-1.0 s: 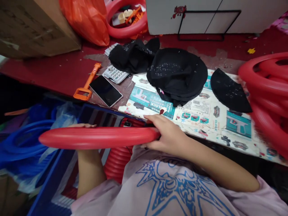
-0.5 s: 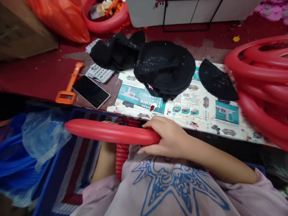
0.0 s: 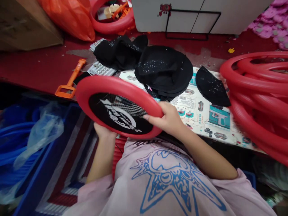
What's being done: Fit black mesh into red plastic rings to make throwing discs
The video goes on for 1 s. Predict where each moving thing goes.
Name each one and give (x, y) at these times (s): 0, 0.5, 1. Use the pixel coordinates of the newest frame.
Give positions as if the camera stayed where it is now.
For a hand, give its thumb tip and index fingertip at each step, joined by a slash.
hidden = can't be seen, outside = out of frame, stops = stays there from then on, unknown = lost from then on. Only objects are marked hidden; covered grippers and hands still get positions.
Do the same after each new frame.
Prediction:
red throwing disc with black Throw Ball mesh: (119, 109) (104, 33) (108, 18)
left hand: (93, 113)/(107, 107) (63, 111)/(87, 91) (17, 96)/(60, 80)
right hand: (145, 116)/(153, 114) (158, 99)/(157, 95) (157, 122)/(162, 115)

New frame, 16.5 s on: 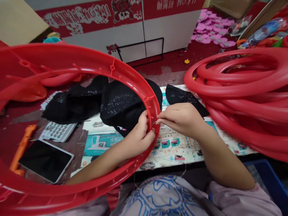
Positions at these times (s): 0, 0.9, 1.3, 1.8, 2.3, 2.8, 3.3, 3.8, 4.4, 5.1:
glossy red plastic ring frame with pegs: (70, 127) (73, 126) (81, 131) (85, 135) (104, 146) (92, 144) (86, 146) (93, 140) (95, 142) (96, 146)
right hand: (158, 120)/(160, 121) (158, 126)/(162, 127) (158, 128)/(164, 130) (159, 120)/(157, 121) (158, 125)/(157, 127) (161, 120)/(161, 122) (156, 124)/(158, 124) (161, 125)/(162, 129) (159, 127)/(160, 130) (161, 126)/(162, 128)

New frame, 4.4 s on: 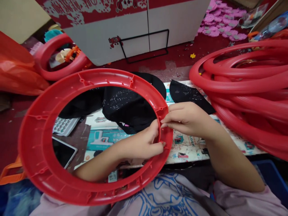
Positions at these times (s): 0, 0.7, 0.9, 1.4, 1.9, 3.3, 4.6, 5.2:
glossy red plastic ring frame with pegs: (97, 136) (97, 141) (103, 145) (104, 150) (95, 138) (90, 130) (93, 132) (102, 140)
left hand: (163, 145)/(171, 121) (161, 140)/(165, 122) (165, 147)/(167, 127) (169, 134)/(164, 119) (159, 139)/(164, 121) (168, 152)/(169, 123) (168, 145)/(167, 118) (164, 143)/(169, 122)
right hand: (163, 123)/(163, 127) (165, 122)/(165, 124) (165, 122)/(164, 125) (160, 127)/(162, 128) (162, 122)/(163, 124) (163, 126)/(172, 128) (163, 121)/(165, 124) (166, 120)/(163, 122)

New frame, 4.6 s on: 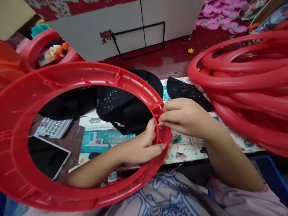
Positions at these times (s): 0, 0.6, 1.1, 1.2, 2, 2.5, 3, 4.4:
glossy red plastic ring frame with pegs: (83, 136) (94, 143) (103, 150) (104, 152) (94, 143) (91, 142) (94, 144) (90, 138)
left hand: (165, 145)/(164, 118) (161, 144)/(166, 122) (167, 133)/(167, 122) (165, 130)/(164, 123) (162, 146)/(166, 123) (161, 144)/(167, 124) (161, 141)/(165, 125) (160, 143)/(163, 131)

